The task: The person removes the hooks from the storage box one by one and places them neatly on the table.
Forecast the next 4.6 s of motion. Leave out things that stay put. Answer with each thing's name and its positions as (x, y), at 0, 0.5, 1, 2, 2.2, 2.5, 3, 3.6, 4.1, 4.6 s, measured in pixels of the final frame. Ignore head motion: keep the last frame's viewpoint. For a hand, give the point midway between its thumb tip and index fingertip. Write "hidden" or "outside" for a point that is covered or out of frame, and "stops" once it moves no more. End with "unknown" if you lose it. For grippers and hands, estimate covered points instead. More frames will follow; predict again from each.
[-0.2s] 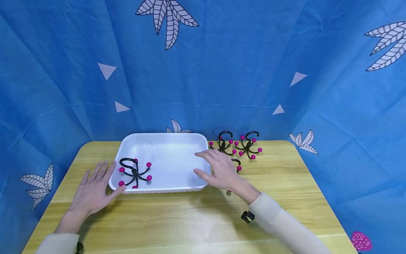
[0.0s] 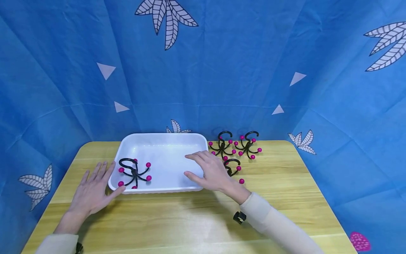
black multi-arm hook with pink ball tips: (134, 174) (134, 174) (134, 174) (134, 174) (134, 174) (134, 174) (135, 174) (147, 170) (150, 170) (158, 170)
right hand: (187, 165) (166, 167) (149, 168) (133, 160) (133, 162) (130, 161) (132, 161) (142, 157) (146, 157) (154, 158)

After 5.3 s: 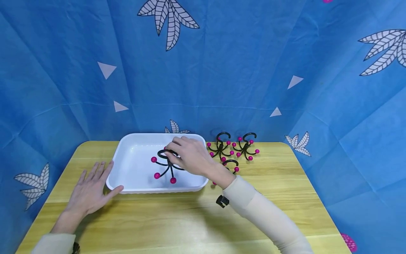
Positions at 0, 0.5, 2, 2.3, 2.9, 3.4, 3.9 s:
black multi-arm hook with pink ball tips: (170, 164) (182, 162) (241, 152) (250, 154) (259, 162) (259, 169) (258, 175)
right hand: (168, 153) (182, 150) (249, 140) (258, 142) (267, 150) (266, 157) (264, 164)

